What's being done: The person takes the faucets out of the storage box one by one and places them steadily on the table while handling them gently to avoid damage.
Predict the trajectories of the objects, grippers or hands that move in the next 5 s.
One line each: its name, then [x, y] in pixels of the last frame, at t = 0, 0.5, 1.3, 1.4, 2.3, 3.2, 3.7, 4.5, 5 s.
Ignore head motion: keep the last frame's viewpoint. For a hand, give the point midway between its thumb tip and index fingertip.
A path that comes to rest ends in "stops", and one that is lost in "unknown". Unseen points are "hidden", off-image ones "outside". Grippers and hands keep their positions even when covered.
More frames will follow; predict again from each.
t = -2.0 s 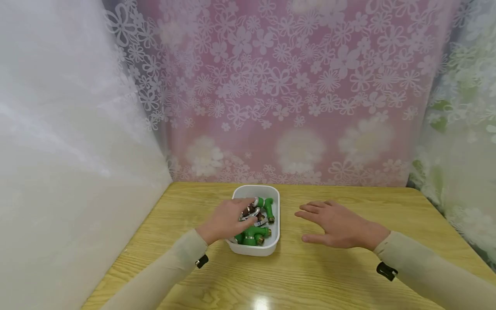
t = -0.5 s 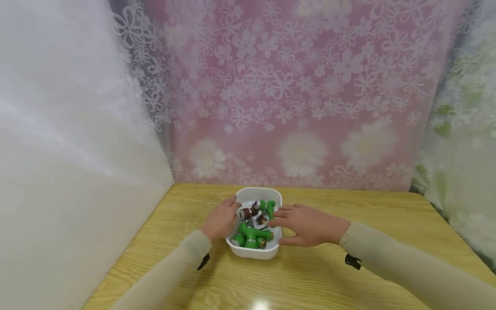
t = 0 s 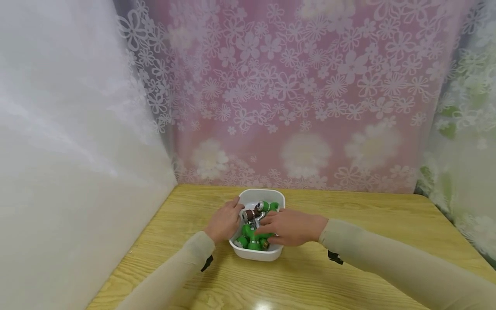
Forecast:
green faucet with brass spout: [256, 239] [255, 242] [255, 242] [255, 242] [259, 224] [295, 210] [302, 211] [305, 217] [303, 221]
right hand: [266, 238] [258, 240] [258, 240] [257, 238] [264, 222] [297, 210] [306, 210] [308, 216] [305, 217]

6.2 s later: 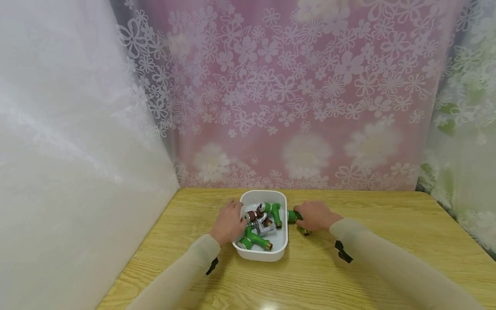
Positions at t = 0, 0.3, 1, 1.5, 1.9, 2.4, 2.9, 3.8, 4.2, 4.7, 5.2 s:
right hand: [301, 219] [301, 219] [301, 218] [301, 219] [301, 219] [301, 220] [300, 216] [276, 216] [265, 226] [262, 229] [266, 234]

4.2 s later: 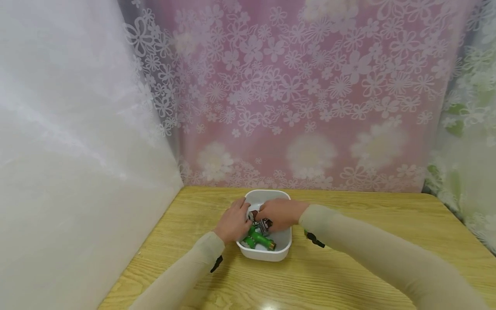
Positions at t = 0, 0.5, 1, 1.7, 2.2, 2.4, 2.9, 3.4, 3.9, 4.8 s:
silver chrome faucet: [264, 226] [262, 228] [261, 229] [267, 227] [282, 222] [294, 219] [315, 215] [326, 220] [328, 225] [332, 228]
right hand: [267, 227] [265, 230] [269, 235] [275, 232] [288, 227] [297, 225] [318, 221] [329, 226] [330, 230] [330, 231]

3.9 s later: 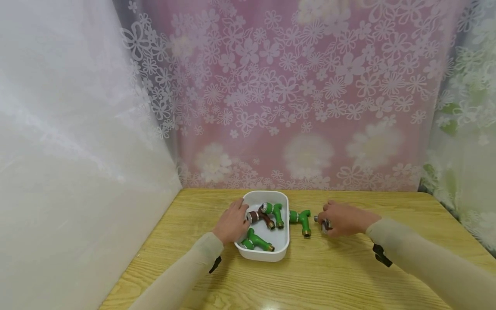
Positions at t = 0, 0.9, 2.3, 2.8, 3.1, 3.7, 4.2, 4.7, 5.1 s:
silver chrome faucet: [325, 223] [329, 226] [331, 224] [329, 224] [331, 221] [335, 230] [331, 230] [329, 230] [326, 223]
right hand: [327, 228] [328, 229] [336, 228] [338, 228] [338, 224] [336, 223] [327, 222] [323, 225] [328, 222]

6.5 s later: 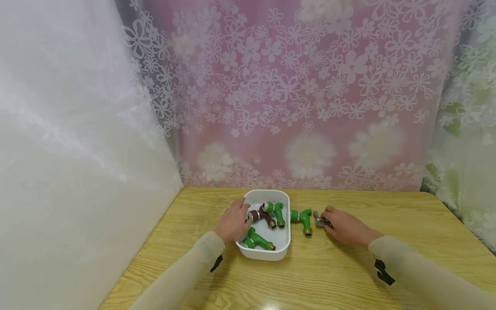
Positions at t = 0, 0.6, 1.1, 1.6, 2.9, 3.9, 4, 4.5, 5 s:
green faucet with brass spout: [276, 209] [276, 209] [276, 209] [276, 209] [277, 212] [276, 213] [275, 211] [275, 203] [288, 202]
right hand: [327, 222] [325, 221] [321, 215] [302, 207] [274, 208] [270, 208] [269, 207] [269, 201] [281, 201]

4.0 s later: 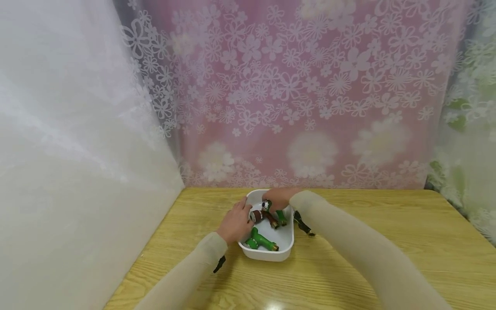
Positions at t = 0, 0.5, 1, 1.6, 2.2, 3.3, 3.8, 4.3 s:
green faucet with brass spout: [277, 211] [278, 203] [291, 202] [316, 209] [340, 215] [355, 221] stops
right hand: [271, 207] [272, 201] [283, 200] [309, 208] [333, 215] [350, 219] stops

